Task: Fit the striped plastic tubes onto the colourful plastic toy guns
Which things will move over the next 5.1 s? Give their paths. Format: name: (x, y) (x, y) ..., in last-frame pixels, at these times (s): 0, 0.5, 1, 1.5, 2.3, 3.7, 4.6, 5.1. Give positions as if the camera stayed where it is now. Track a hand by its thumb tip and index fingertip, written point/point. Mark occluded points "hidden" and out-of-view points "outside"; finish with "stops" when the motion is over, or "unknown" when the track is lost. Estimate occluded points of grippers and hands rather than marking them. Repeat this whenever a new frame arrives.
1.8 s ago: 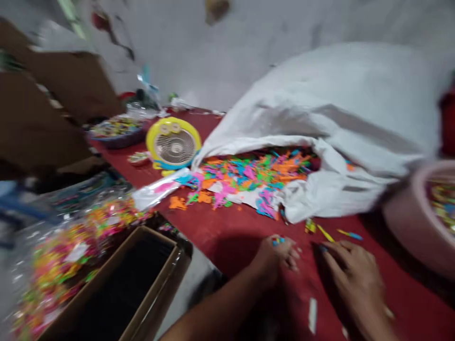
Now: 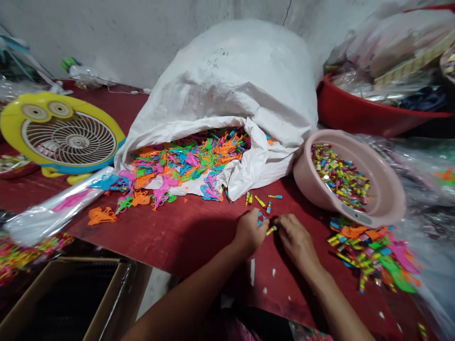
bunch of striped plastic tubes: (261, 220) (246, 214) (239, 209) (247, 215) (226, 209) (232, 210) (221, 206) (223, 211)
blue striped plastic tube: (275, 197) (275, 197) (275, 197) (275, 197) (275, 197) (270, 194) (247, 213) hidden
left hand: (270, 223)/(263, 224) (262, 216)/(255, 214) (250, 209)/(245, 206) (253, 220)/(251, 215) (241, 207)/(231, 202) (243, 213)/(240, 207) (231, 210)/(225, 200) (237, 219)/(230, 211)
right hand: (280, 226)/(272, 226) (275, 212)/(269, 211) (263, 203)/(262, 202) (257, 213)/(252, 211) (246, 209)/(244, 209) (271, 200)/(266, 191) (249, 218)/(245, 218) (228, 202)/(234, 211)

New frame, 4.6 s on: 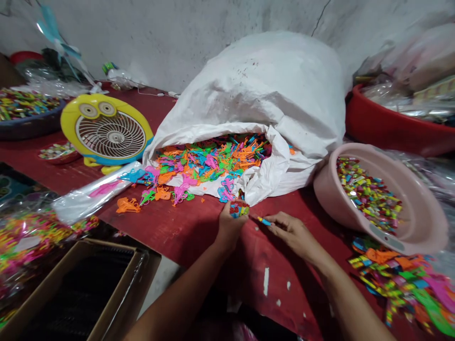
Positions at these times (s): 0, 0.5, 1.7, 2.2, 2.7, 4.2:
bunch of striped plastic tubes: (239, 210) (241, 216) (233, 216) (219, 213) (224, 214) (202, 220)
left hand: (249, 216)/(243, 205) (256, 226)/(248, 216) (246, 219)/(239, 215) (231, 212)/(223, 211) (239, 216)/(233, 217) (214, 226)/(210, 216)
right hand: (267, 226)/(262, 226) (247, 208)/(251, 217) (247, 219)/(245, 214) (245, 205)/(246, 208) (237, 227)/(234, 229) (228, 204)/(230, 196)

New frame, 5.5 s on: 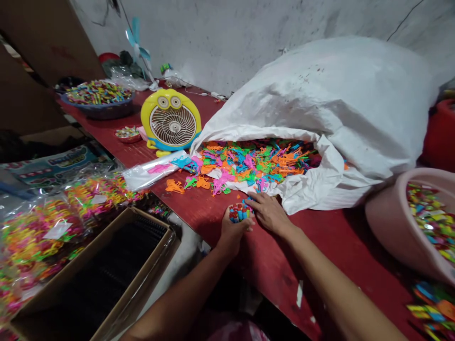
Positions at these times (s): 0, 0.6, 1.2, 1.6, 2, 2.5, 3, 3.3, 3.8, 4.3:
bunch of striped plastic tubes: (239, 213) (252, 219) (275, 232) (273, 230) (275, 232) (278, 235) (256, 222) (251, 214) (249, 213) (253, 219)
blue and pink toy gun: (250, 200) (279, 227) (312, 246) (310, 244) (308, 246) (307, 243) (376, 278) stops
left hand: (254, 220)/(244, 208) (268, 228)/(259, 216) (291, 247)/(282, 228) (289, 244)/(280, 228) (291, 247)/(282, 230) (292, 251)/(284, 234) (274, 230)/(264, 220) (267, 220)/(256, 216) (262, 216)/(254, 208) (267, 226)/(256, 217)
right hand: (256, 208)/(245, 201) (284, 229)/(277, 234) (305, 251)/(303, 249) (301, 251)/(300, 245) (301, 252)/(300, 255) (299, 249)/(296, 250) (392, 281)/(405, 293) (283, 222)/(276, 209) (260, 248)/(258, 250) (263, 231)/(263, 236)

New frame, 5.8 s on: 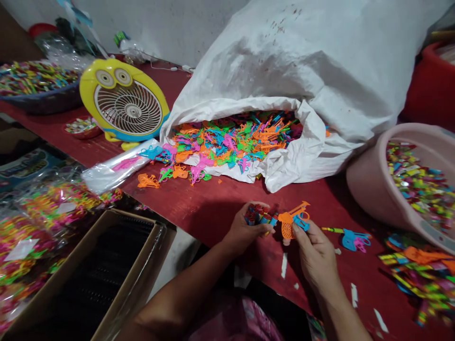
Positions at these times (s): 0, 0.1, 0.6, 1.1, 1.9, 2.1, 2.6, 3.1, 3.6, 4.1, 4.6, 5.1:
bunch of striped plastic tubes: (259, 215) (258, 216) (259, 216) (227, 191) (233, 190) (232, 187) (229, 185) (231, 187) (232, 185) (231, 189) (235, 192) (226, 192)
orange and blue toy gun: (293, 222) (293, 221) (289, 217) (360, 249) hidden hidden hidden hidden hidden hidden hidden (364, 252)
left hand: (278, 226)/(267, 209) (276, 226)/(268, 209) (277, 232)/(271, 211) (241, 195)/(234, 185) (242, 189)/(236, 182) (240, 188)/(236, 181) (238, 186)/(230, 178) (239, 189)/(233, 179) (241, 189)/(233, 179) (242, 188)/(235, 181) (244, 190)/(238, 183) (233, 198)/(228, 187)
right hand: (294, 226)/(288, 227) (293, 227)/(287, 227) (289, 223)/(283, 230) (361, 232)/(358, 225) (273, 108)/(280, 106) (271, 120)/(277, 117) (242, 159)/(242, 154) (281, 124)/(296, 122) (268, 154)/(273, 146) (262, 112)/(264, 107) (242, 128)/(249, 117) (256, 154)/(256, 147)

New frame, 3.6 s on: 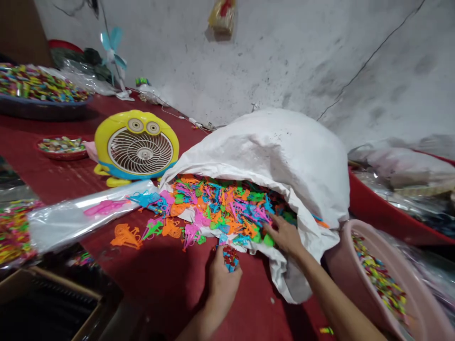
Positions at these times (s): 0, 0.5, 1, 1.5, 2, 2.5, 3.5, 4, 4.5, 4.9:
bunch of striped plastic tubes: (230, 258) (229, 263) (231, 266) (223, 266) (222, 310) (253, 322) outside outside outside outside
green toy gun: hidden (249, 271) (249, 271) (249, 271) (245, 278) (274, 331) outside outside outside outside
left hand: (240, 265)/(231, 249) (241, 264)/(233, 253) (241, 265)/(234, 253) (231, 276)/(225, 260) (233, 326)/(227, 304) outside/(259, 312) outside outside outside outside
right hand: (264, 224)/(266, 215) (259, 184)/(259, 179) (239, 190)/(245, 181) (257, 225)/(254, 216) (255, 306)/(253, 303) outside outside outside outside outside

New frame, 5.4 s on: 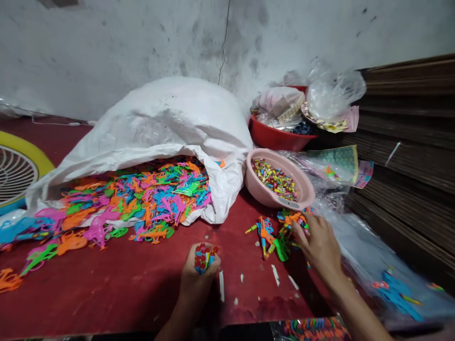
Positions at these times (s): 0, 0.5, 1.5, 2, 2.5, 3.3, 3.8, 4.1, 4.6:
bunch of striped plastic tubes: (205, 258) (207, 260) (177, 256) (177, 257) (179, 251) (189, 251) (194, 253) (206, 259) (207, 262)
pink and blue toy gun: (203, 200) (203, 200) (206, 198) (213, 197) (211, 228) (225, 243) (236, 253) (239, 240) (239, 251)
left hand: (220, 256)/(209, 249) (223, 259)/(213, 254) (192, 253)/(183, 249) (192, 252)/(183, 249) (194, 246)/(185, 243) (205, 252)/(197, 244) (210, 256)/(203, 247) (221, 263)/(215, 252) (221, 265)/(214, 254)
right hand: (293, 221)/(297, 213) (262, 183)/(262, 182) (203, 201)/(210, 207) (216, 202)/(215, 194) (212, 229)/(214, 223) (241, 236)/(236, 225) (236, 265)/(244, 268) (232, 253)/(236, 250) (232, 262)/(234, 259)

